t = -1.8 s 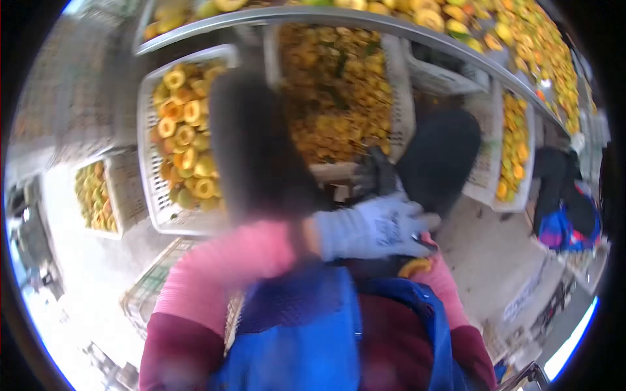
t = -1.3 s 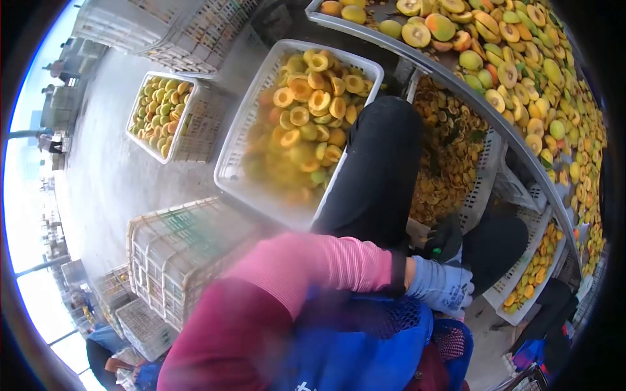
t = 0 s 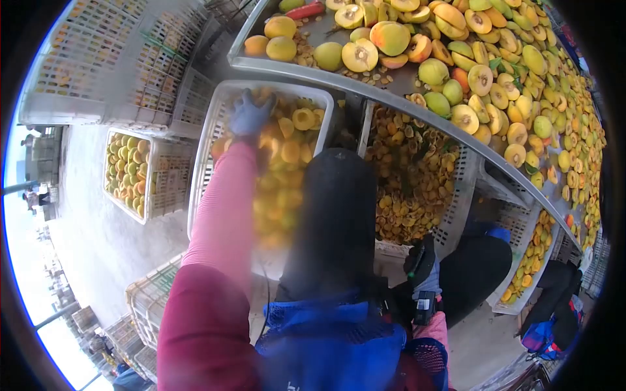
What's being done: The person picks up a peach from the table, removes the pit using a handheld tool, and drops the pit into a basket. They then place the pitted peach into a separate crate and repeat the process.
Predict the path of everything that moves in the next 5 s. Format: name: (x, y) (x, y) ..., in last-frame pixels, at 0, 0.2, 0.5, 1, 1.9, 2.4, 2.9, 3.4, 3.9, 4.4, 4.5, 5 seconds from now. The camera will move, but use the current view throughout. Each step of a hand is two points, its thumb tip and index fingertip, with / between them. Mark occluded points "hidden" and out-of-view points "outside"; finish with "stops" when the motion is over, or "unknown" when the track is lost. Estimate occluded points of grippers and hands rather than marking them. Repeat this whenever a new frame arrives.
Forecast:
metal pitting tool: (428, 238) (426, 226) (426, 232) (448, 237) (478, 227) (463, 263) (443, 277) (439, 289) (438, 297) (436, 276) (438, 278) (434, 248)
yellow peach half: hidden hidden hidden hidden (493, 163) (474, 246) (457, 262) (453, 270) (453, 274) (417, 242) (401, 244) hidden
left hand: (272, 98)/(246, 92) (267, 122)/(253, 108) (277, 206)/(265, 187) (318, 117)/(310, 107) (494, 168)/(494, 143) (477, 239)/(477, 228) (462, 261)/(459, 246) (461, 267)/(458, 256) (460, 276)/(462, 257) (414, 252)/(412, 211) (400, 254)/(403, 216) (366, 81)/(352, 59)
right hand: (431, 235)/(422, 245) (425, 231)/(417, 239) (426, 235)/(414, 241) (441, 253)/(429, 244) (470, 242)/(462, 232) (459, 271)/(466, 262) (449, 284)/(433, 283) (448, 283)/(430, 304) (444, 287)/(436, 315) (442, 268)/(438, 291) (442, 270)/(436, 294) (439, 251)/(428, 273)

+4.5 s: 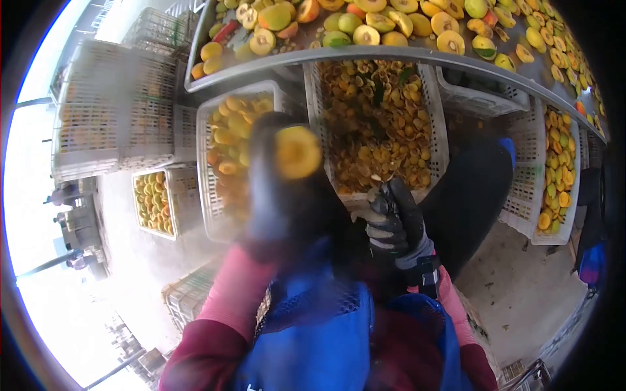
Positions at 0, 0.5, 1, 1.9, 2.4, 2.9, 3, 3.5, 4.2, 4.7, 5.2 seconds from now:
metal pitting tool: (385, 189) (376, 161) (372, 127) (374, 177) (376, 182) (378, 186) (380, 187) (393, 180) (383, 162) (364, 111) (372, 162)
yellow peach half: (261, 41) (261, 41) (317, 80) (372, 157) (376, 154) (380, 171) (382, 171) (342, 160) hidden hidden hidden
green-yellow peach half: (244, 51) (244, 51) (244, 51) (244, 51) (244, 51) (244, 51) (244, 51) (244, 51) (284, 77) (333, 113) (362, 145)
peach pit: hidden hidden hidden hidden hidden hidden hidden (391, 164) (381, 148) hidden hidden
left hand: (305, 163)/(280, 126) (252, 56)/(242, 49) (320, 74)/(309, 58) (376, 145)/(378, 139) (380, 153)/(383, 133) (384, 158)/(388, 153) (385, 158)/(391, 156) (331, 155)/(329, 137) (269, 45)/(257, 42) (329, 105)/(332, 79) (363, 140)/(356, 117)
right hand: (393, 181)/(382, 204) (389, 164)/(375, 188) (390, 128)/(363, 159) (377, 187)/(360, 184) (373, 204)/(370, 184) (385, 188)/(370, 213) (388, 186)/(373, 216) (402, 172)/(396, 199) (393, 160)/(378, 178) (371, 121)/(348, 132) (367, 172)/(374, 161)

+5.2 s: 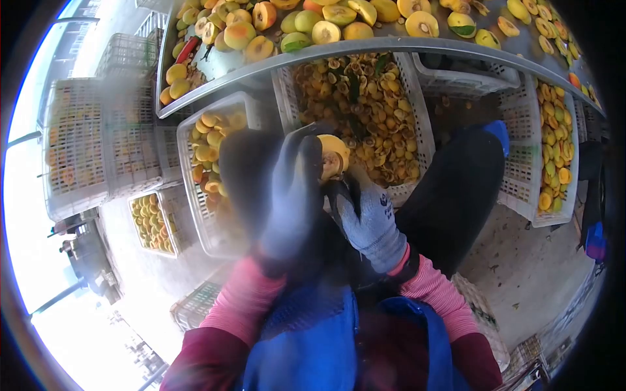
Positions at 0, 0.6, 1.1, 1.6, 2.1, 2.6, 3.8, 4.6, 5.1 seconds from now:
metal pitting tool: (336, 181) (350, 189) (366, 187) (381, 185) (354, 167) (338, 125) (306, 18) (322, 22) (346, 50)
green-yellow peach half: (331, 157) (346, 172) (354, 173) (305, 177) hidden hidden hidden hidden hidden
whole yellow peach with red blush: (240, 35) (240, 35) (240, 35) (240, 35) (237, 28) (254, 65) (284, 43) (296, 54) (319, 71)
peach pit: hidden hidden hidden (379, 166) (353, 153) (338, 109) hidden hidden hidden
left hand: (325, 157)/(315, 133) (343, 173)/(335, 148) (355, 161)/(359, 154) (303, 172)/(298, 152) (234, 41)/(216, 33) (265, 73)/(247, 39) (276, 40)/(264, 29) (291, 62)/(262, 29) (296, 78)/(293, 64)
right hand: (332, 193)/(339, 178) (346, 210)/(353, 178) (355, 207)/(344, 204) (382, 179)/(377, 212) (361, 158)/(348, 185) (347, 140)/(327, 146) (292, 44)/(290, 31) (302, 56)/(300, 46) (298, 90)/(314, 51)

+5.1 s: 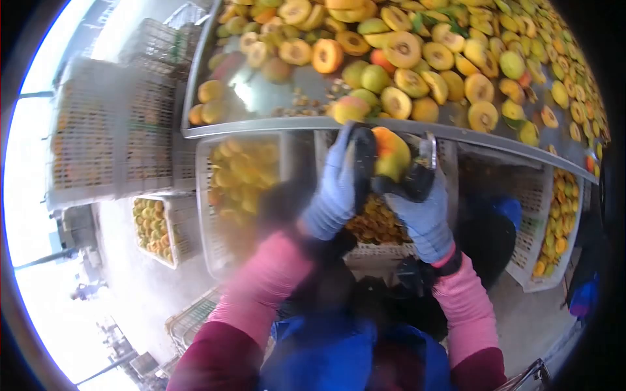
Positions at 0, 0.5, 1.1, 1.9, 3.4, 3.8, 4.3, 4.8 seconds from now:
metal pitting tool: (430, 156) (434, 158) (442, 151) (377, 207) (396, 276) (387, 279) (380, 302) (388, 297)
whole yellow peach with red blush: (387, 154) (185, 95) stops
orange-yellow peach half: (278, 70) (278, 70) (278, 70) (360, 190) (387, 251) (381, 256) (382, 270) (391, 264)
left hand: (363, 155)/(360, 134) (191, 93)/(174, 89) (233, 68)/(214, 50) (361, 181)/(365, 157) (387, 264)/(387, 243) (384, 267)/(388, 243) (397, 285)/(408, 262) (384, 259)/(402, 260)
right hand: (375, 185)/(396, 142) (429, 180)/(423, 165) (428, 178)/(425, 163) (381, 236)/(385, 218) (382, 287)/(391, 269) (383, 296)/(376, 288) (393, 295)/(381, 318) (397, 289)/(385, 314)

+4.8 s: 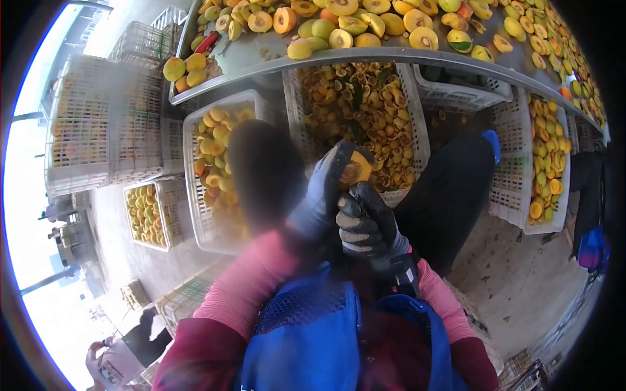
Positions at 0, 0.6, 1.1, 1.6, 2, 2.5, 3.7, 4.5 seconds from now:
metal pitting tool: (353, 192) (359, 167) (367, 125) (348, 157) (351, 173) (389, 154) (384, 126) (358, 164)
pink-blushed peach half: (299, 49) (299, 49) (333, 79) (344, 139) (349, 152) (343, 170) hidden hidden
green-skinned peach half: (317, 44) (317, 44) (317, 44) (317, 44) (317, 44) (317, 44) (305, 28) (358, 138)
left hand: (340, 149)/(363, 158) (231, 104)/(214, 95) (340, 78)/(335, 65) (336, 111)/(350, 116) (346, 131)/(354, 132) (336, 149)/(348, 146) (317, 37)/(307, 31) (360, 139)/(359, 120)
right hand: (362, 186)/(353, 209) (370, 173)/(354, 184) (367, 142)/(354, 142) (345, 175)/(349, 157) (343, 186)/(348, 170) (397, 156)/(391, 182) (381, 139)/(370, 138) (354, 179)/(357, 163)

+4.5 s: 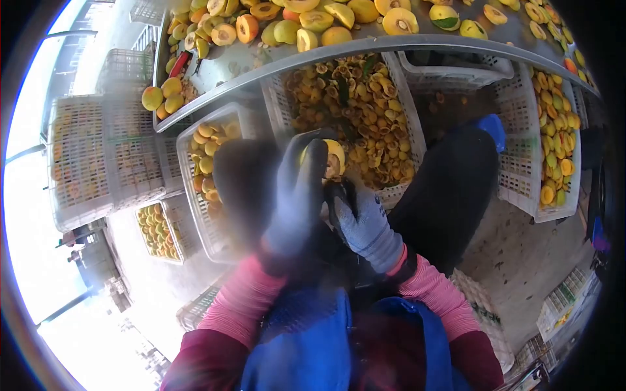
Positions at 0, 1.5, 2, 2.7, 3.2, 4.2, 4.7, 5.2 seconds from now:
metal pitting tool: (335, 182) (357, 197) (337, 185) (332, 113) (324, 177) (332, 184) (334, 189) (322, 214)
green-skinned peach half: (327, 159) (296, 186) hidden hidden hidden hidden hidden hidden
orange peach half: (246, 28) (246, 28) (246, 28) (292, 107) (318, 152) (330, 162) (333, 173) (327, 186)
peach pit: hidden (351, 178) (331, 170) (338, 98) hidden hidden hidden hidden
left hand: (327, 160)/(325, 139) (282, 181)/(282, 163) (219, 61)/(214, 59) (294, 101)/(284, 82) (289, 145)/(294, 136) (319, 153)/(318, 148) (323, 165)/(322, 155) (321, 182)/(319, 169)
right hand: (330, 200)/(335, 180) (363, 193)/(350, 222) (344, 191)/(328, 220) (321, 148)/(316, 148) (319, 190)/(324, 170) (334, 197)/(328, 188) (339, 199)/(328, 206) (334, 202)/(325, 232)

